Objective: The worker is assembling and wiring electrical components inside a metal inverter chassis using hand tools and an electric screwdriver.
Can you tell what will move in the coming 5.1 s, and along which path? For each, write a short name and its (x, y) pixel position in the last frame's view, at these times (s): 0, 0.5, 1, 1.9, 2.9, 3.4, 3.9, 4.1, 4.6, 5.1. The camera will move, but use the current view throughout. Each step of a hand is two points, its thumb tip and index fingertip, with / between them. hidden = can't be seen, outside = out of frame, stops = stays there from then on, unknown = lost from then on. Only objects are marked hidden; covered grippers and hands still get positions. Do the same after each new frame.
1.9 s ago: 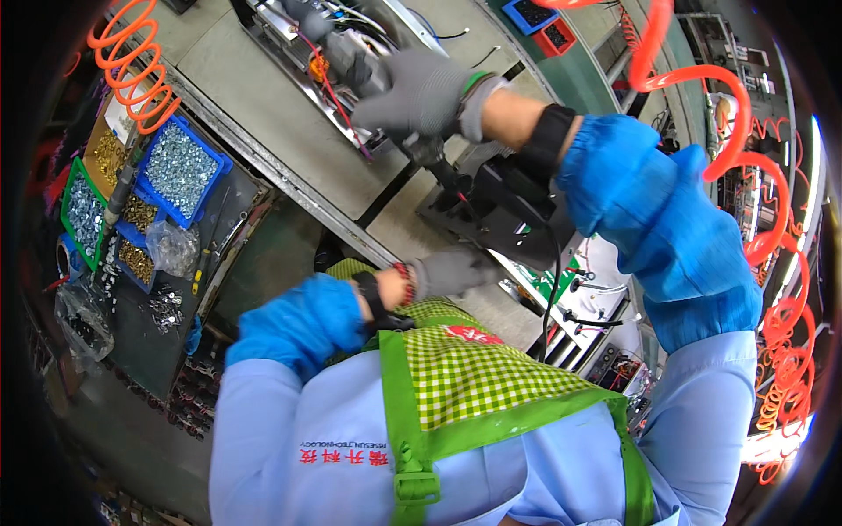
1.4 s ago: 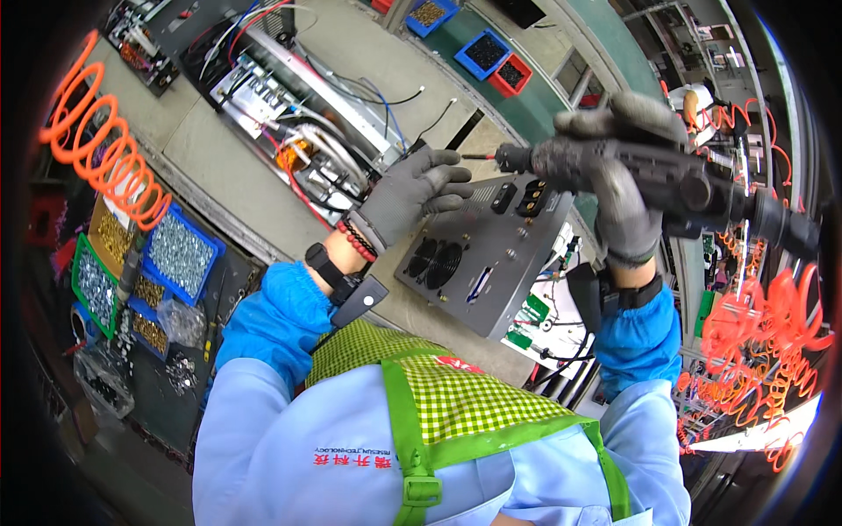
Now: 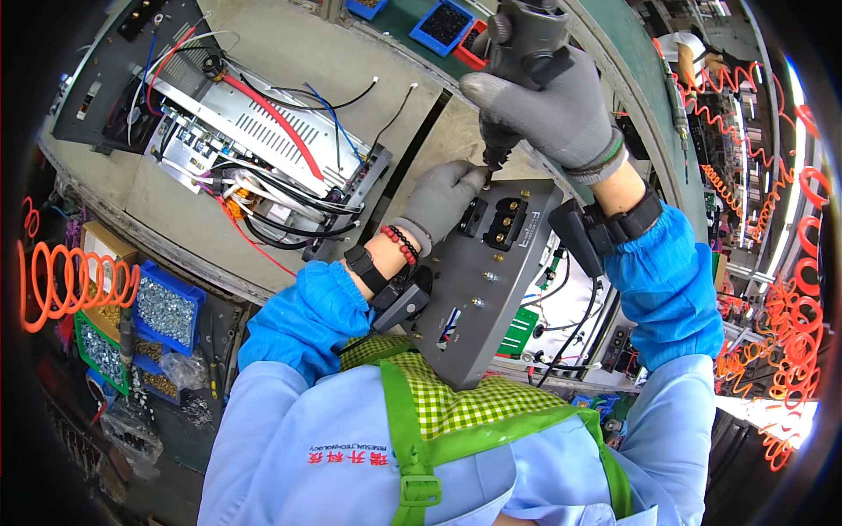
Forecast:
pneumatic driver with orange coiled hose: (522, 66) (358, 90) (364, 87) (501, 423) stops
metal inverter chassis with white plate and green circuit board: (520, 289) (515, 279) (521, 285) (576, 360) (564, 284) (499, 283) stops
beige pallet board: (454, 145) (375, 255) (386, 254) (560, 408) (530, 324) (481, 375) stops
red plastic stool: hidden hidden hidden hidden (354, 415) (370, 393) hidden hidden hidden hidden
left hand: (483, 173)/(476, 178) (508, 341)/(503, 325) (511, 365)/(505, 344) (536, 346)/(540, 342) (476, 327)/(495, 317) (466, 346)/(487, 327) (460, 346)/(478, 334) (450, 360)/(465, 349) (441, 434)/(455, 422) (498, 444)/(513, 431)
right hand: (472, 93)/(477, 50) (356, 122)/(375, 98) (364, 116)/(382, 98) (492, 425)/(500, 423) (364, 451)/(369, 457) (367, 412)/(357, 416) (409, 421)/(402, 413) (433, 448)/(433, 436) (494, 447)/(497, 444) (516, 442)/(518, 433)

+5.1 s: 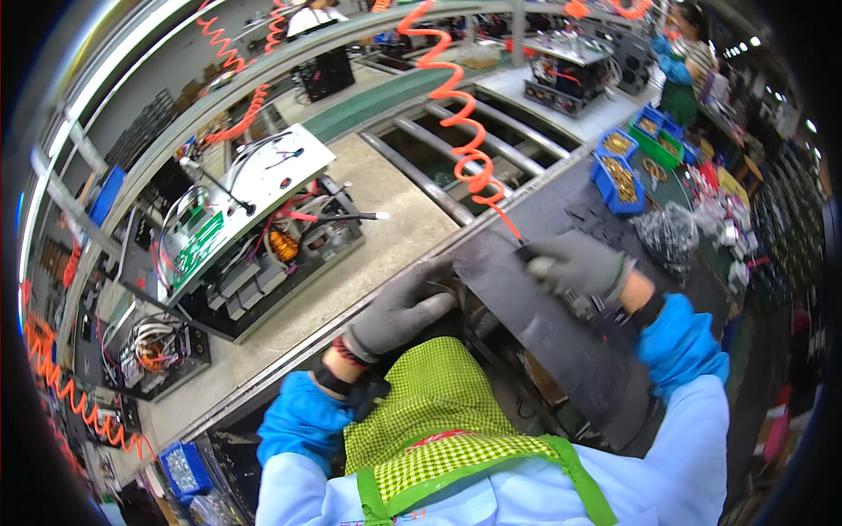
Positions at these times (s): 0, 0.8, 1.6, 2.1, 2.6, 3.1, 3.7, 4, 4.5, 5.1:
black heat-shrink sleeve: hidden (289, 263) (265, 264) (265, 265) (265, 264) (267, 263) (266, 263) (265, 263) (294, 256) (299, 231)
left hand: (447, 302)/(454, 265) (281, 261)/(292, 259) (257, 271)/(271, 258) (256, 272)/(271, 259) (257, 270)/(272, 257) (259, 269)/(276, 257) (259, 269)/(274, 258) (258, 267)/(270, 258) (284, 261)/(273, 253) (313, 246)/(306, 240)
right hand: (537, 267)/(531, 260) (353, 208)/(345, 207) (291, 260)/(298, 254) (290, 261)/(299, 254) (292, 259)/(299, 252) (291, 259)/(300, 252) (292, 259)/(300, 252) (292, 260)/(301, 252) (310, 263)/(305, 239) (295, 246)/(277, 217)

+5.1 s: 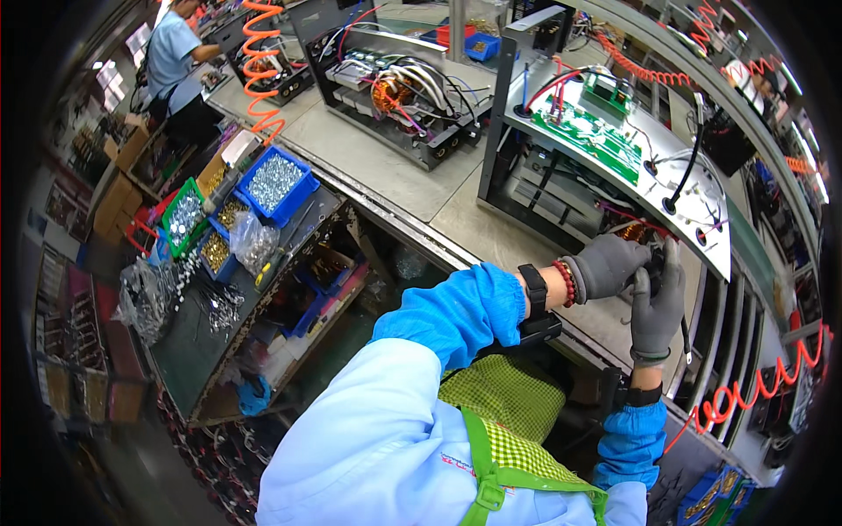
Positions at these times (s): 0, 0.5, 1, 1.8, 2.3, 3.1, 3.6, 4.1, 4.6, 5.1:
thin black wire with white connector: hidden hidden hidden hidden hidden hidden hidden (180, 282) (200, 185) (443, 184)
left hand: (638, 275)/(642, 263) (415, 319)/(428, 288) (199, 217)/(195, 211) (241, 207)/(242, 204) (293, 189)/(298, 186) (179, 286)/(188, 286) (202, 307)/(202, 313) (160, 278)/(170, 279) (192, 180)/(203, 176) (488, 253)/(491, 262)
right hand: (645, 270)/(671, 239) (650, 277)/(656, 267) (654, 263)/(664, 258) (419, 209)/(414, 180) (292, 177)/(293, 167) (255, 217)/(256, 216) (250, 218)/(254, 219) (256, 211)/(259, 212) (259, 213)/(269, 198) (495, 304)/(503, 283)

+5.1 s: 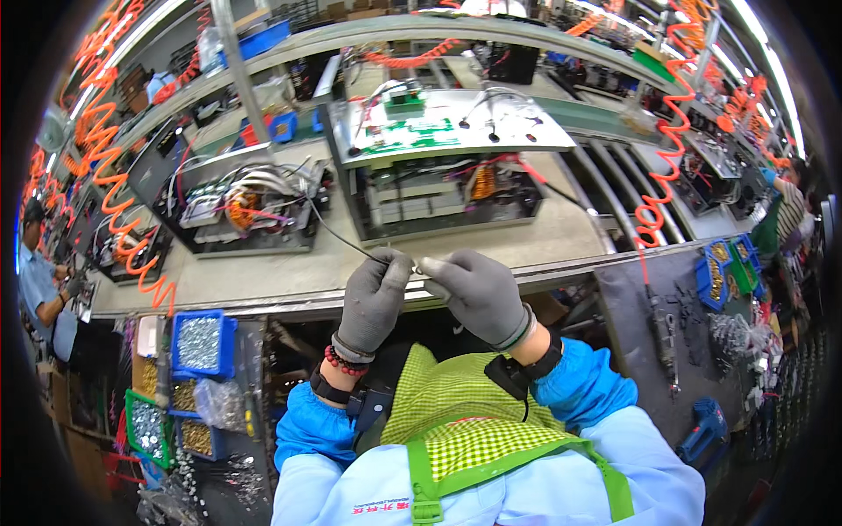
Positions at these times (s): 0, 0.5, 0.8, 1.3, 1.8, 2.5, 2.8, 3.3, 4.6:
thin black wire with white connector: (339, 237) (444, 241) (467, 270) (456, 227) (442, 202) (454, 252) (558, 268) (531, 270) (517, 266)
thick red cable with black sleeve and ring lug: (546, 181) (546, 181) (546, 181) (546, 181) (546, 181) (546, 181) (546, 181) (535, 165) (508, 172)
small brass bolt: (417, 267) (535, 255) (537, 246) (524, 204) (506, 187) (529, 212) hidden hidden (525, 211)
left hand: (403, 259)/(409, 265) (524, 254)/(519, 253) (533, 250)/(530, 244) (517, 208)/(515, 203) (504, 189)/(498, 191) (513, 203)/(510, 197) (530, 183)/(524, 191) (556, 177)/(558, 188) (523, 193)/(524, 191)
right hand: (434, 285)/(428, 267) (543, 268)/(541, 257) (541, 254)/(542, 245) (526, 207)/(536, 189) (511, 193)/(509, 184) (522, 214)/(516, 209) (535, 228)/(525, 219) (537, 228)/(529, 220) (529, 215)/(518, 214)

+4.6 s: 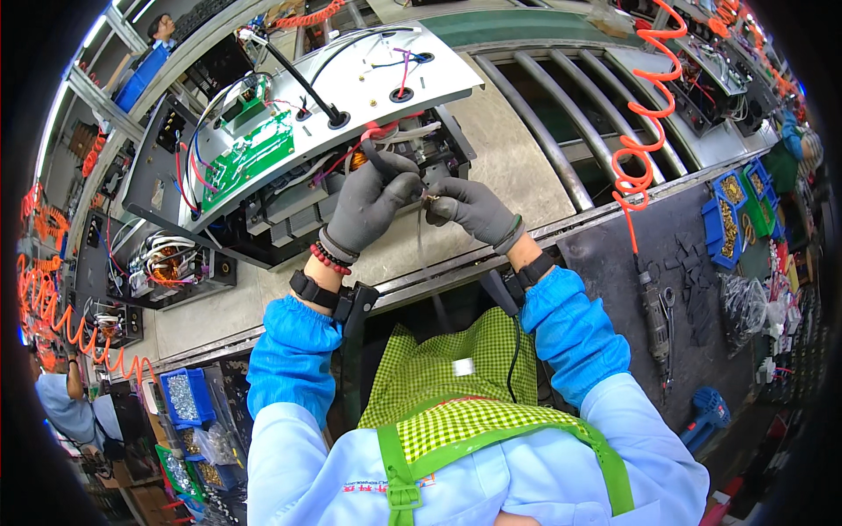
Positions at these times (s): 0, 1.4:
thick red cable with black sleeve and ring lug: (378, 158) (399, 160)
left hand: (409, 181)/(411, 176) (394, 208)/(402, 198)

